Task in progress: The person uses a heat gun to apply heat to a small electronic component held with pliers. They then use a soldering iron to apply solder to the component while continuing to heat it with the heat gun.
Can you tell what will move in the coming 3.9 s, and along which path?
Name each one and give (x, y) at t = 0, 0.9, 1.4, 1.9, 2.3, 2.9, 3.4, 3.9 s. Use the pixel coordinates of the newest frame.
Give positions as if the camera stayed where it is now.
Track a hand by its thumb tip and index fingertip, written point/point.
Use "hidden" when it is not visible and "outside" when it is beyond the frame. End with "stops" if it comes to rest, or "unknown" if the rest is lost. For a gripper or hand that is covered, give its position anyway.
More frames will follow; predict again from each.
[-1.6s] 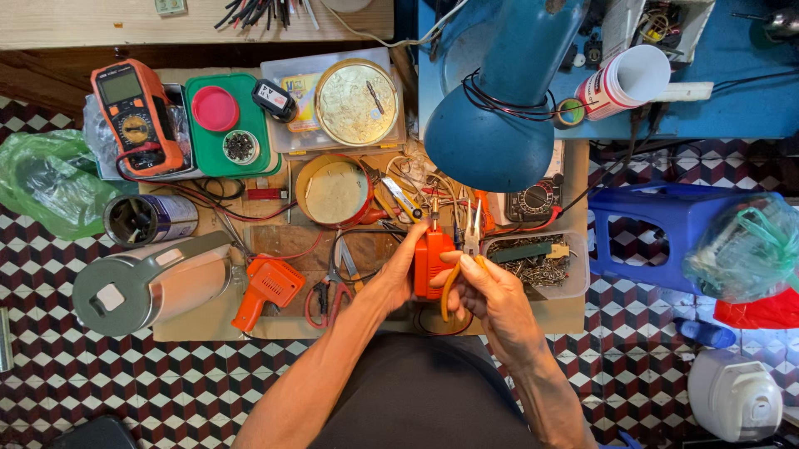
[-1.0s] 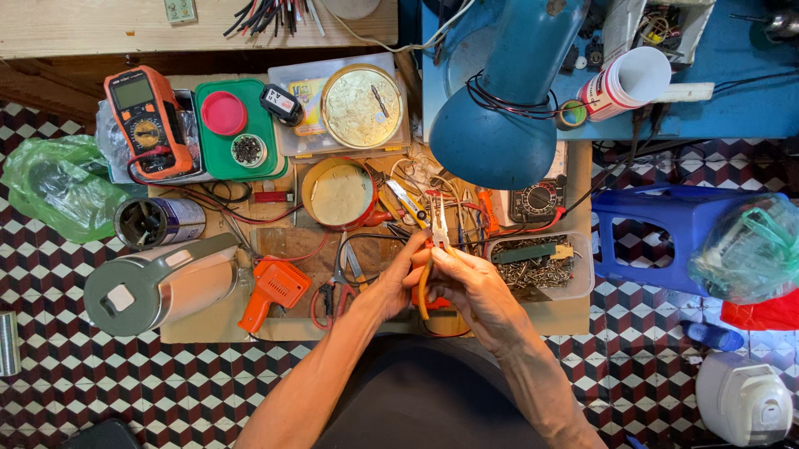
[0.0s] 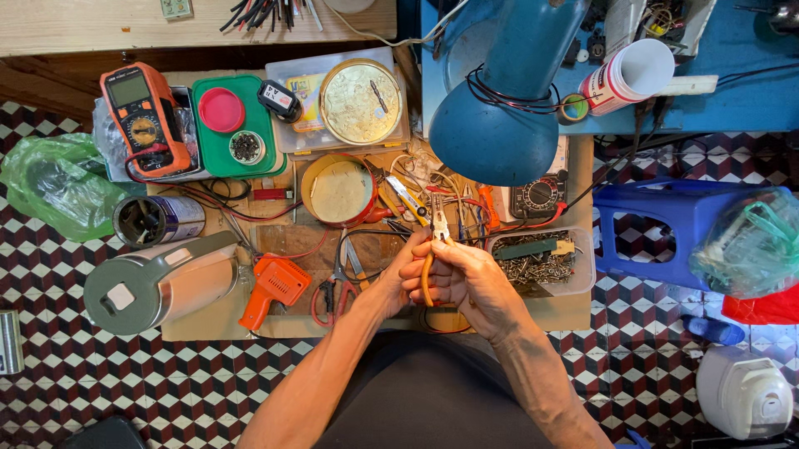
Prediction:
orange soldering gun: (429, 277) (430, 275) (430, 277) (429, 276) (429, 270) (437, 244) stops
orange-handled needle-nose pliers: (437, 241) (456, 234) (437, 238) (435, 239) (432, 242) (427, 249) stops
left hand: (424, 231)/(443, 234) (425, 229)/(445, 249) (424, 226)/(443, 250) (418, 230)/(443, 239) (418, 229)/(444, 251) (418, 232)/(442, 258) (418, 235)/(437, 262) (418, 235)/(431, 257)
right hand: (444, 242)/(420, 252) (460, 239)/(434, 244) (444, 238)/(418, 246) (443, 238)/(417, 252) (439, 247)/(415, 260) (432, 252)/(417, 273) (430, 254)/(413, 277) (429, 259)/(412, 282)

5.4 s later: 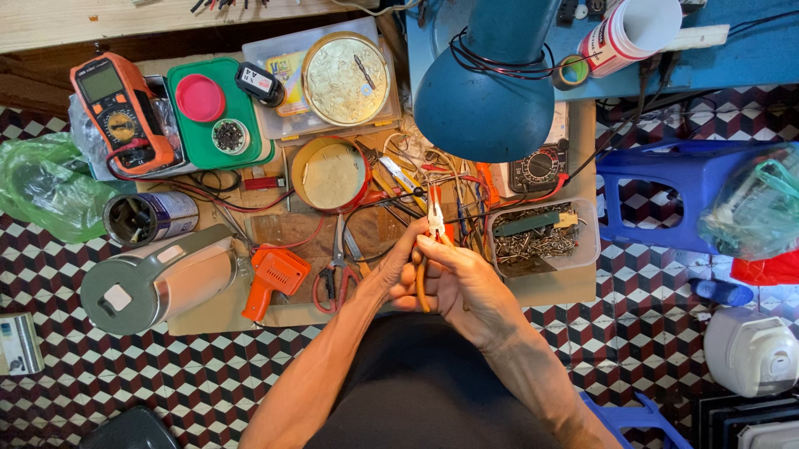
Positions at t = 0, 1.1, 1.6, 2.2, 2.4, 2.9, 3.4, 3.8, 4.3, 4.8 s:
orange soldering gun: (442, 239) (431, 240) (430, 226) (415, 252) (404, 253) (403, 254) (401, 253) (403, 251) stops
orange-handled needle-nose pliers: (433, 233) (484, 215) (487, 220) (518, 205) (502, 203) (494, 205) stops
left hand: (424, 219)/(444, 247) (416, 203)/(439, 222) (439, 234)/(449, 229) (441, 268)/(406, 229) (436, 267)/(406, 229) (427, 266)/(387, 225) (422, 268)/(388, 226) (415, 271)/(385, 225) stops
right hand: (433, 241)/(417, 257) (477, 214)/(462, 225) (475, 218)/(456, 210) (508, 211)/(503, 212) (492, 209)/(485, 202) (487, 213)/(483, 212) (480, 215)/(481, 211) (485, 215)/(484, 204) (486, 215)/(484, 198) (484, 214)/(485, 209)

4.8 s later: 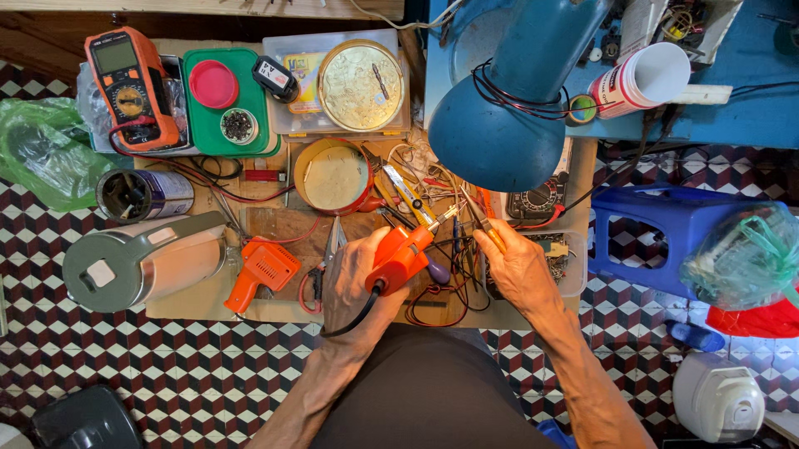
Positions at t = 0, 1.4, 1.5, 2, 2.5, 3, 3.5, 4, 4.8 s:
orange soldering gun: (397, 258) (393, 266) (394, 267) (400, 269) (399, 275) (392, 286) (386, 286) (383, 283) (382, 269)
orange-handled needle-nose pliers: (487, 228) (490, 234) (491, 234) (509, 240) (518, 248) (512, 252) (500, 243) stops
left hand: (403, 278)/(385, 230) (422, 293)/(391, 239) (423, 293)/(394, 239) (426, 301)/(407, 254) (425, 314)/(419, 268) (416, 316)/(404, 264) (414, 307)/(385, 253) (410, 312)/(388, 250) (410, 311)/(394, 269)
right hand: (478, 234)/(480, 229) (477, 242)/(469, 226) (478, 243)/(470, 222) (490, 242)/(496, 241) (496, 254)/(501, 252) (490, 256)/(493, 255) (477, 245)/(473, 229) (476, 244)/(474, 223) (482, 242)/(487, 244)

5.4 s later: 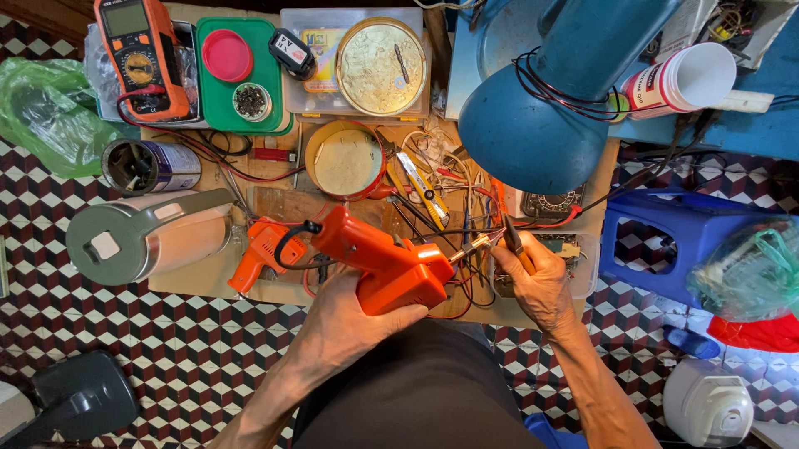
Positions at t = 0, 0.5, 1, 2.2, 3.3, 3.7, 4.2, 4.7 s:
orange soldering gun: (395, 268) (403, 283) (397, 262) (400, 257) (382, 258) (384, 260) (387, 259) (400, 260)
orange-handled needle-nose pliers: (516, 244) (517, 242) (515, 237) (514, 238) (485, 228) (496, 236) (482, 228) (485, 226)
left hand: (421, 311)/(407, 266) (431, 299)/(398, 243) (417, 307)/(394, 262) (423, 301)/(403, 263) (408, 291)/(388, 249) (406, 280)/(386, 233) (402, 281)/(377, 227) (405, 282)/(385, 228)
right hand: (496, 252)/(498, 251) (497, 249)/(487, 244) (497, 241)/(498, 232) (496, 239)/(498, 239) (480, 236)/(473, 233) (488, 243)/(491, 244) (483, 243)/(483, 225) (476, 236)/(482, 244)

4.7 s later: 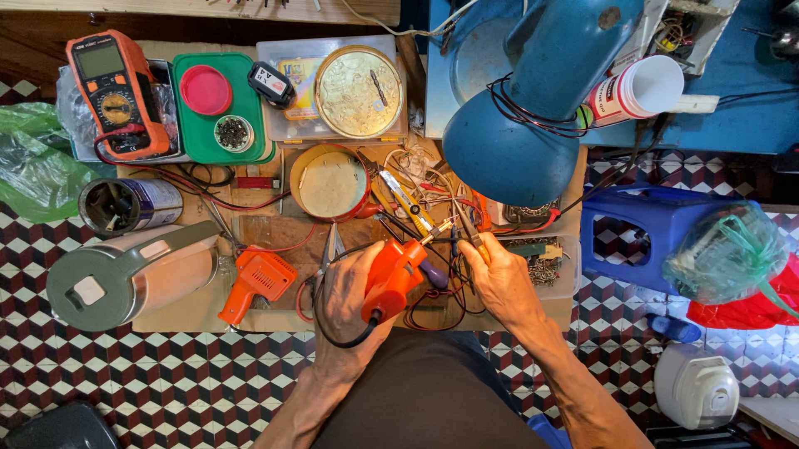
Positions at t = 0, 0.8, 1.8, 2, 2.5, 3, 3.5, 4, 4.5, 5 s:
orange soldering gun: (393, 277) (388, 271) (383, 272) (381, 272) (440, 274) (668, 365) (592, 415) (628, 341) (660, 268) (628, 248)
orange-handled needle-nose pliers: (474, 238) (494, 229) (458, 255) (456, 251) (465, 265) stops
left hand: (400, 298)/(377, 247) (409, 284)/(368, 240) (354, 264)/(387, 253) (349, 259)/(393, 262) (402, 275)/(475, 283) (493, 416)/(502, 406) (371, 280)/(361, 261) (417, 244)/(415, 257) (505, 191)/(500, 176) (466, 210)/(470, 231)
right hand: (464, 246)/(470, 254) (482, 239)/(490, 244) (453, 270)/(465, 273) (447, 270)/(460, 269) (426, 326)/(440, 290) (600, 339)/(609, 328) (565, 371)/(571, 361) (581, 306)/(585, 297) (622, 250)/(620, 241) (605, 218)/(604, 208)

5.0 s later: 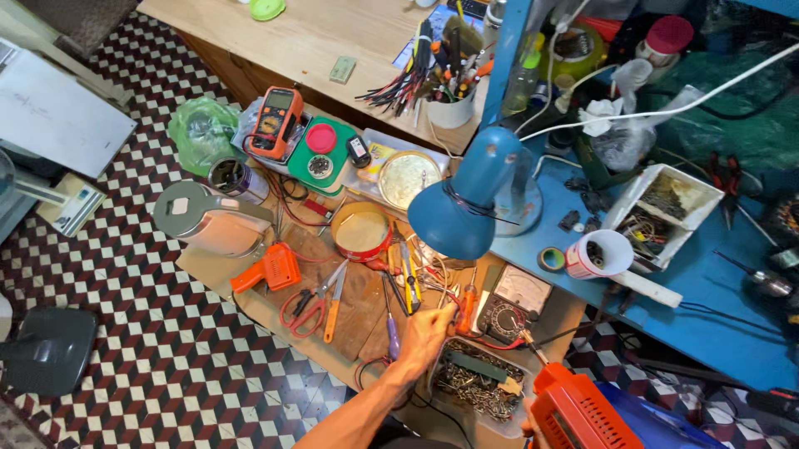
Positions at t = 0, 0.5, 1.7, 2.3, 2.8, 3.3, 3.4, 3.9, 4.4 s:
orange soldering gun: (581, 415) (551, 425) outside outside outside (431, 361) (424, 349) (418, 339) (399, 328)
white divided parts box: (659, 215) (659, 215) (622, 207) (697, 188) (453, 368) (367, 301) (366, 306) (367, 302) (361, 293)
left hand: (453, 306)/(451, 330) (395, 299)/(396, 298) (596, 213)/(580, 201) (662, 174)/(642, 174) (421, 356)/(430, 340) (361, 303)/(357, 303) (360, 310)/(358, 308) (365, 316)/(360, 303) (362, 277)/(373, 264)
right hand: (566, 371)/(571, 364) (502, 396)/(511, 389) (540, 442)/(549, 418) (587, 422)/(575, 414) (541, 434)/(545, 432) (395, 360)/(395, 364) (389, 349)/(387, 357) (383, 339)/(382, 346) (364, 333)/(366, 343)

